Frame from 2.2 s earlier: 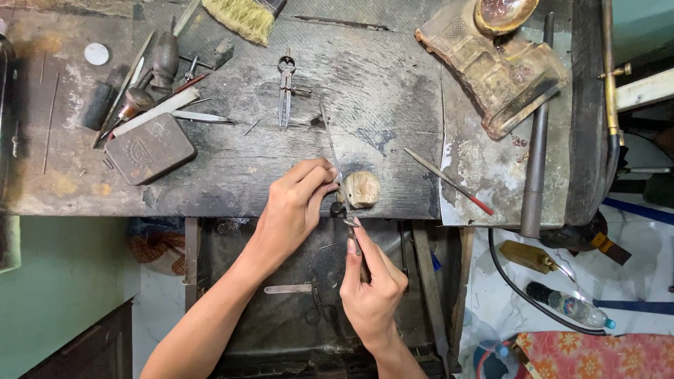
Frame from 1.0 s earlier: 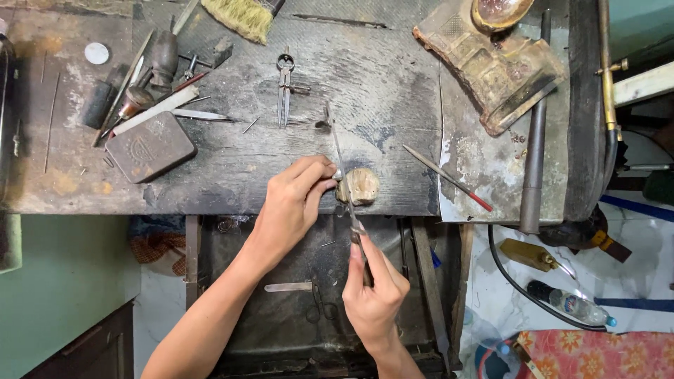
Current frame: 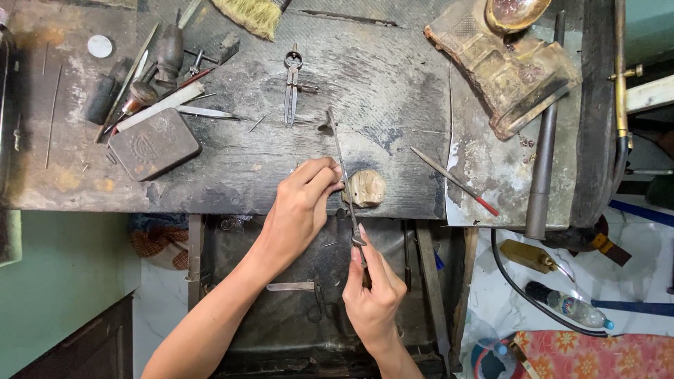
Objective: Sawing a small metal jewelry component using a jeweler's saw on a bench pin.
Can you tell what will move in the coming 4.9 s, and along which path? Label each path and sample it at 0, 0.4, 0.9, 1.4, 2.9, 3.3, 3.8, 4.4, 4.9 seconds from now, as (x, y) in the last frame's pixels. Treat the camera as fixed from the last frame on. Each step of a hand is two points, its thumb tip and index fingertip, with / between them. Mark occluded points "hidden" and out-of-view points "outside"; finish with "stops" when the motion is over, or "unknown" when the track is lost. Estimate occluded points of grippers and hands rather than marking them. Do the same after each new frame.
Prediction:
jeweler's saw: (349, 198) (355, 218) (350, 190) (349, 193) (350, 196) (353, 215) (426, 194) (454, 158) (456, 165)
small silver ring: (343, 178) (343, 177) (344, 177) (343, 177) (344, 178) (344, 176) (346, 198) (358, 222) (356, 224)
left hand: (334, 180)/(336, 185) (333, 179)/(337, 182) (338, 180)/(338, 180) (336, 177)/(338, 182) (335, 178)/(337, 183) (334, 178)/(338, 183) (340, 205)/(342, 191) (353, 234)/(347, 207) (351, 232)/(336, 199)
right hand: (355, 253)/(361, 236) (360, 274)/(367, 254) (358, 246)/(363, 229) (359, 251)/(362, 235) (356, 252)/(361, 238) (354, 270)/(361, 253) (378, 258)/(382, 239) (367, 232)/(389, 207) (367, 235)/(389, 212)

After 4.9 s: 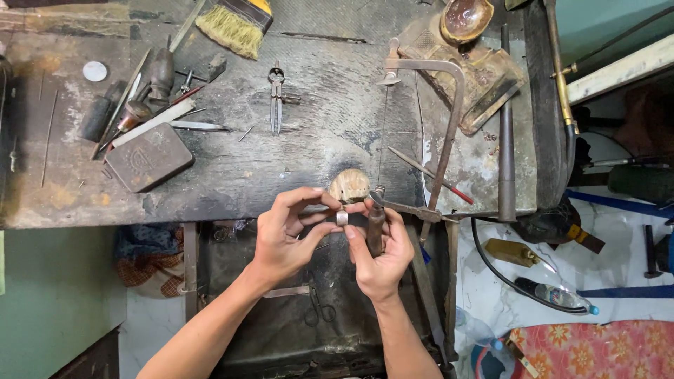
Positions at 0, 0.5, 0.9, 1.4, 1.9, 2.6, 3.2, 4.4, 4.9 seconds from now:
jeweler's saw: (427, 156) (424, 156) (422, 152) (437, 155) (448, 155) (465, 200) (440, 216) (369, 220) (343, 232)
small silver ring: (342, 218) (344, 216) (345, 216) (332, 200) (309, 188) stops
white wax stick: (153, 123) (153, 123) (153, 123) (153, 123) (153, 123) (153, 123) (153, 123) (318, 259) (308, 257)
left hand: (338, 222)/(322, 192) (343, 225)/(325, 190) (344, 223)/(325, 188) (330, 210)/(311, 184) (318, 199)/(317, 192) (267, 169)/(258, 136) (87, 129)/(70, 105) (336, 252)/(352, 245) (324, 242)/(335, 234)
right hand: (353, 227)/(372, 204) (356, 226)/(371, 204) (360, 221)/(372, 199) (367, 218)/(380, 198) (368, 220)/(384, 200) (415, 271)/(441, 243) (407, 282)/(435, 249) (367, 286)/(381, 264) (352, 291)/(367, 266)

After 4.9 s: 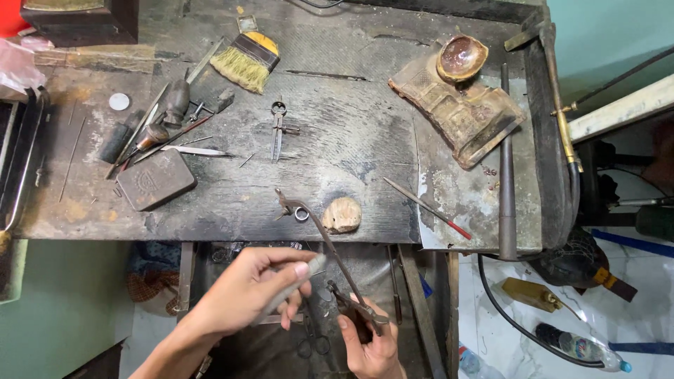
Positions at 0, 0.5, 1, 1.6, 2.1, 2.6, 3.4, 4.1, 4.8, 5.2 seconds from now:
jeweler's saw: (335, 261) (369, 252) (395, 249) (371, 235) (336, 228) (336, 224) (336, 223) (326, 221) (325, 221) (323, 214)
small silver ring: (301, 214) (301, 214) (301, 214) (319, 209) stops
white wax stick: (293, 284) (182, 122) (157, 93) (141, 117) stops
left hand: (307, 270)/(322, 262) (186, 121)/(185, 105) (180, 113)/(182, 95) (319, 212)/(316, 205) (314, 210)/(314, 206) (313, 210)/(314, 202) (312, 208)/(313, 209) (311, 208)/(314, 205) stops
right hand: (340, 323)/(357, 298) (364, 313)/(378, 295) (379, 307)/(401, 288) (353, 307)/(364, 280) (340, 283)/(342, 267) (341, 277)/(343, 261) (339, 277)/(341, 261) (332, 276)/(332, 269) (327, 274)/(328, 265) (327, 267)/(330, 250)

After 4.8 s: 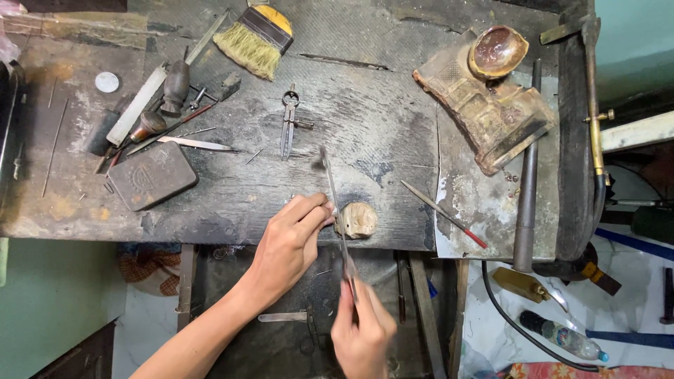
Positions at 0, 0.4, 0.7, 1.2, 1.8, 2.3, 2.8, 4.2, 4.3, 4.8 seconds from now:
jeweler's saw: (341, 230) (339, 222) (346, 239) (339, 222) (347, 244) (339, 220) (343, 243) (341, 225) (340, 224) (347, 248)
right hand: (343, 287)/(344, 277) (343, 279)/(346, 261) (347, 300)/(350, 283) (343, 279)/(346, 257) (350, 307)/(351, 287) (341, 276)/(347, 255) (347, 306)/(350, 290) (347, 288)/(351, 267) (344, 287)/(351, 266) (352, 314)/(352, 306)

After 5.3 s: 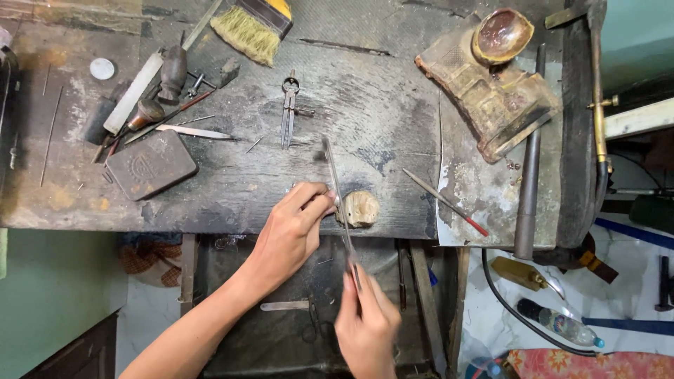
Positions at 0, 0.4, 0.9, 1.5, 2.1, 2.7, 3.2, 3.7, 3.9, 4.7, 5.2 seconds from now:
jeweler's saw: (343, 219) (341, 211) (342, 221) (346, 219) (342, 213) (346, 226) (351, 230) (340, 207) (355, 240) (344, 217) (348, 235)
right hand: (347, 281)/(349, 263) (344, 267)/(346, 245) (345, 284)/(345, 272) (351, 280)/(353, 263) (348, 275)/(352, 257) (353, 291)/(353, 279) (356, 293)/(357, 271) (345, 269)/(346, 252) (359, 302)/(358, 282) (351, 280)/(355, 260) (355, 297)/(358, 276)

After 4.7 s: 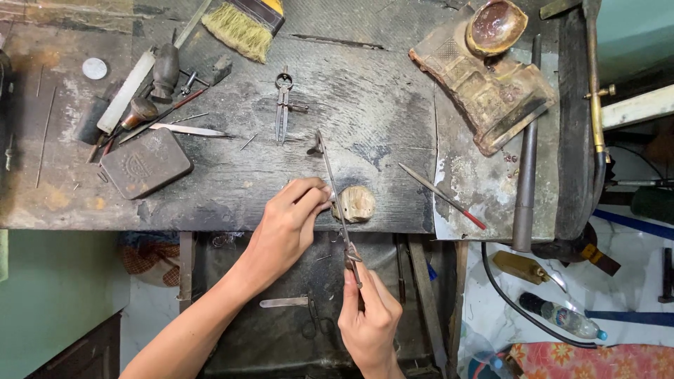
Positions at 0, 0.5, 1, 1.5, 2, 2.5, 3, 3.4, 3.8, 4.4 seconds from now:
jeweler's saw: (340, 214) (344, 232) (338, 203) (338, 213) (343, 219) (337, 212) (337, 205) (338, 204) (337, 210) (340, 213)
left hand: (324, 200)/(326, 197) (320, 198)/(326, 200) (316, 199)/(326, 201) (314, 198)/(323, 201) (325, 200)/(326, 198) (322, 199)/(327, 198) (312, 201)/(326, 197) stops
right hand: (348, 276)/(351, 256) (352, 293)/(354, 273) (339, 261)/(341, 243) (340, 278)/(343, 261) (348, 280)/(350, 266) (345, 273)/(351, 253) (339, 264)/(340, 251) (341, 263)/(342, 246) (338, 270)/(339, 266) (339, 270)/(339, 261)

